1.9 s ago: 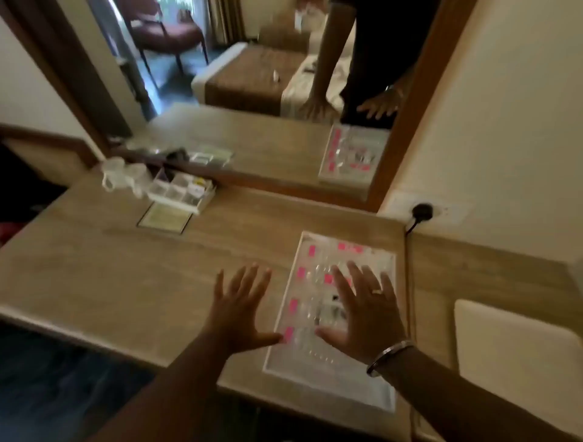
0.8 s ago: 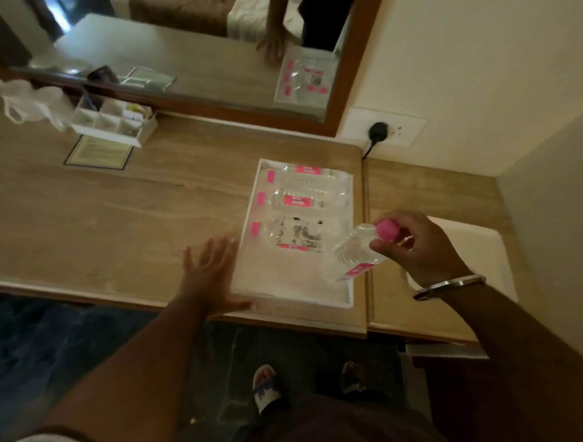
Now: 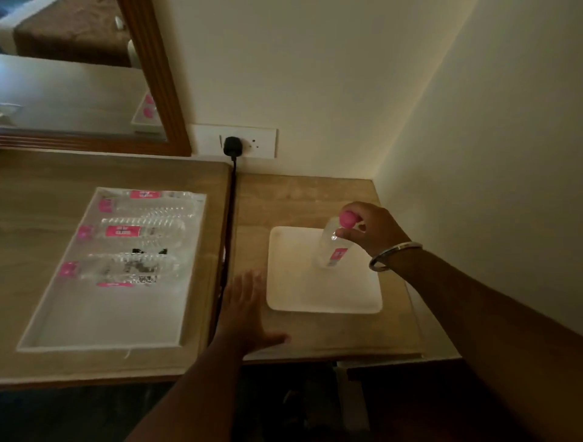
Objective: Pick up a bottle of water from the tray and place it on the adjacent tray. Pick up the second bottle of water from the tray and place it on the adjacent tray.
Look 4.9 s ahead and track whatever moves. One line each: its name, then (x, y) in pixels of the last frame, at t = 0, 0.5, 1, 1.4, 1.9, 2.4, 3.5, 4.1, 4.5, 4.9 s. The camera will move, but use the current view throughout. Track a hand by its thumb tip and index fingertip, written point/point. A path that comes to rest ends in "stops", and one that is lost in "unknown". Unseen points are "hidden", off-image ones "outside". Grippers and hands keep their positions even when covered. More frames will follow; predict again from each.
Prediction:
clear water bottle with pink cap: (334, 242) (323, 236) stops
clear water bottle with pink cap: (123, 271) (123, 271) (123, 271) (123, 271) (123, 271) (140, 270) (227, 270) (376, 261) (354, 243) (353, 243)
left hand: (293, 336)/(257, 270) (291, 336)/(251, 273) (294, 336)/(262, 275) (259, 343)/(238, 273) (73, 351)/(65, 266) (30, 360)/(37, 288) (147, 344)/(131, 257) (296, 343)/(261, 273) (296, 338)/(262, 281) (297, 339)/(263, 282)
right hand: (335, 232)/(341, 216) (326, 222)/(332, 210) (324, 224)/(328, 210) (328, 230)/(347, 195) (103, 280)/(127, 234) (64, 283)/(82, 262) (198, 251)/(221, 233) (378, 254)/(388, 231) (356, 234)/(365, 217) (355, 235)/(363, 217)

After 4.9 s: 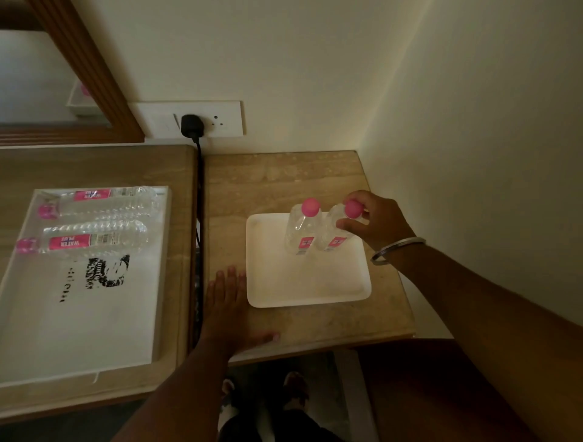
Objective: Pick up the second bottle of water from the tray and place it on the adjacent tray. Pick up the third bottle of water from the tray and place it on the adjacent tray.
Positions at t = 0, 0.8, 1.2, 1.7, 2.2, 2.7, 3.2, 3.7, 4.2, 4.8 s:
clear water bottle with pink cap: (86, 239) (86, 239) (86, 239) (86, 239) (83, 244) outside (207, 309) (331, 293) (314, 276) (324, 278)
left hand: (282, 337)/(243, 277) (270, 342)/(226, 285) (148, 356)/(114, 285) outside outside outside (178, 389)/(147, 293) (277, 369)/(245, 290) (283, 339)/(232, 282) (284, 336)/(238, 279)
right hand: (337, 224)/(345, 202) (344, 256)/(364, 207) (146, 325)/(171, 238) outside/(1, 238) (46, 263)/(46, 254) outside/(4, 224) (194, 296)/(212, 259) (323, 276)/(351, 265) (311, 256)/(341, 255) (316, 266)/(345, 254)

